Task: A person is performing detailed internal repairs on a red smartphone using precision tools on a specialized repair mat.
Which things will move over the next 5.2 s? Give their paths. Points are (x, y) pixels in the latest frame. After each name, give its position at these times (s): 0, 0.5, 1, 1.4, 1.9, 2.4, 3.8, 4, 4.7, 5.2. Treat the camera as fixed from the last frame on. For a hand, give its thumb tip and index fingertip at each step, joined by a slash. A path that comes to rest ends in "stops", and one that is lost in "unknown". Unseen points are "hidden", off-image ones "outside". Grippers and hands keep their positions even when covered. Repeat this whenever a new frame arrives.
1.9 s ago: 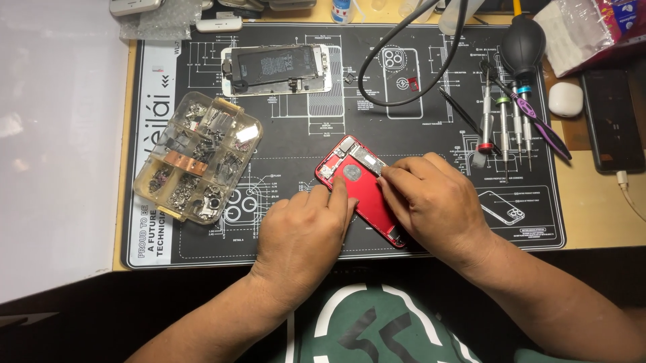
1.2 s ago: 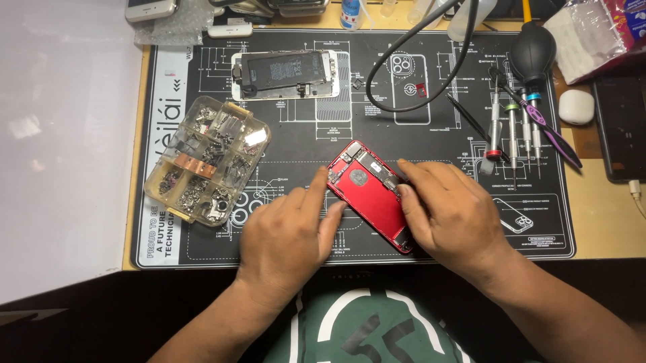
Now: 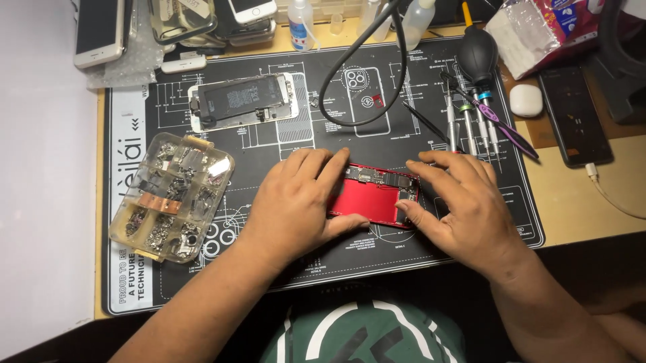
opened red smartphone housing: (363, 193) (358, 194) (357, 194) (352, 186) (347, 185) (348, 183) (360, 185) (359, 184) (359, 182) (361, 179)
black tweezers: (429, 125) (429, 125) (429, 125) (429, 125) (429, 125) (429, 125) (429, 125) (414, 115) (489, 110) (435, 137)
left hand: (371, 223)/(346, 151) (351, 222)/(338, 167) (340, 220)/(338, 166) (343, 218)/(329, 164) (339, 217)/(328, 166) (338, 216)/(334, 148) (337, 214)/(340, 171) (341, 211)/(340, 173) (359, 212)/(348, 165) (361, 203)/(362, 176)
right hand: (402, 205)/(411, 166) (382, 197)/(367, 181) (368, 226)/(368, 181) (380, 216)/(369, 168) (381, 212)/(371, 179) (387, 211)/(378, 166) (437, 120)/(433, 113) (419, 122)/(424, 118) (504, 95)/(490, 83) (405, 156)/(399, 149)

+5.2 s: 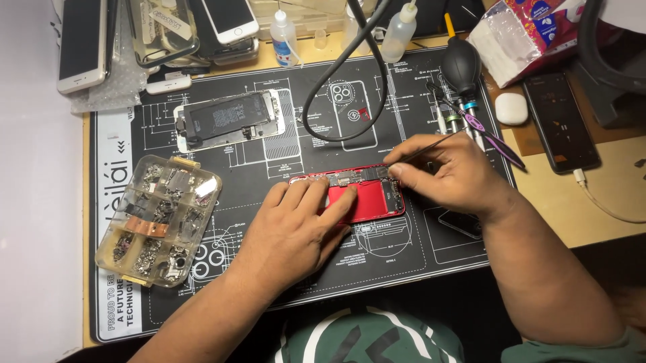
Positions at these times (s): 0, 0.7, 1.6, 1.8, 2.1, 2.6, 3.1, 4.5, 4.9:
black tweezers: (422, 151) (405, 169) (417, 161) (417, 162) (418, 162) (407, 162) (405, 166) (409, 163) (412, 166)
left hand: (350, 219)/(350, 192) (349, 223)/(342, 199) (382, 245)/(363, 181) (385, 246)/(362, 181) (385, 246)/(357, 185) (385, 246)/(360, 186) (386, 245)/(375, 183) (387, 241)/(368, 181) (387, 240)/(359, 178)
right hand: (394, 169)/(387, 163) (378, 183)/(373, 183) (387, 174)/(384, 169) (386, 175)/(383, 169) (386, 174)/(383, 169) (377, 174)/(376, 171) (375, 178)/(374, 176) (380, 174)/(379, 171) (383, 177)/(379, 173)

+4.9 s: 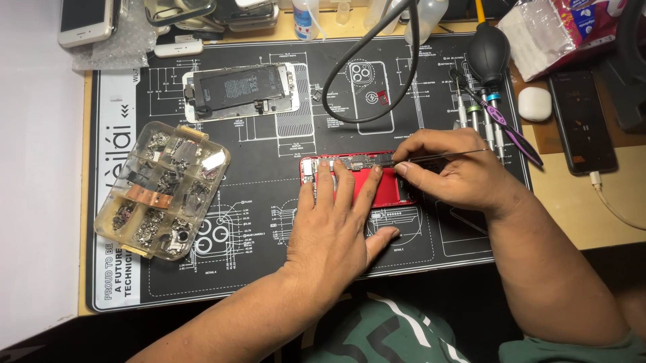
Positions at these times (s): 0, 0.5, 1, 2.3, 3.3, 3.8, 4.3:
black tweezers: (435, 156) (429, 155) (427, 156) (426, 149) (422, 149) stops
right hand: (400, 166)/(396, 161) (393, 164)/(394, 163) (392, 163)/(391, 163) (397, 158)/(391, 152) (390, 161)/(380, 157) stops

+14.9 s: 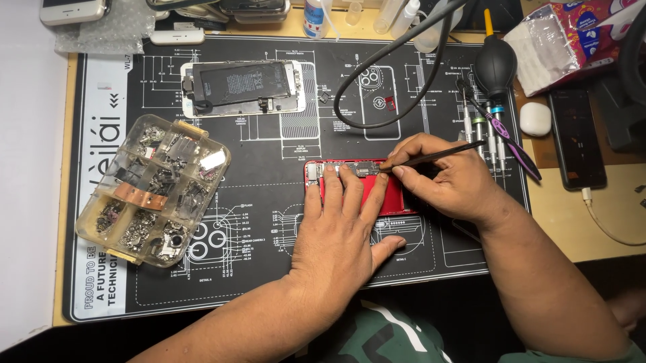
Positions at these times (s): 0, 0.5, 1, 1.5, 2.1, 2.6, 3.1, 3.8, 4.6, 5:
left hand: (403, 241)/(378, 174) (402, 241)/(379, 173) (403, 241)/(376, 174) (402, 242)/(375, 175) (387, 234)/(373, 180) (387, 231)/(367, 179) (389, 228)/(371, 179) (382, 233)/(369, 179) (382, 232)/(372, 175) (365, 171)/(350, 179)

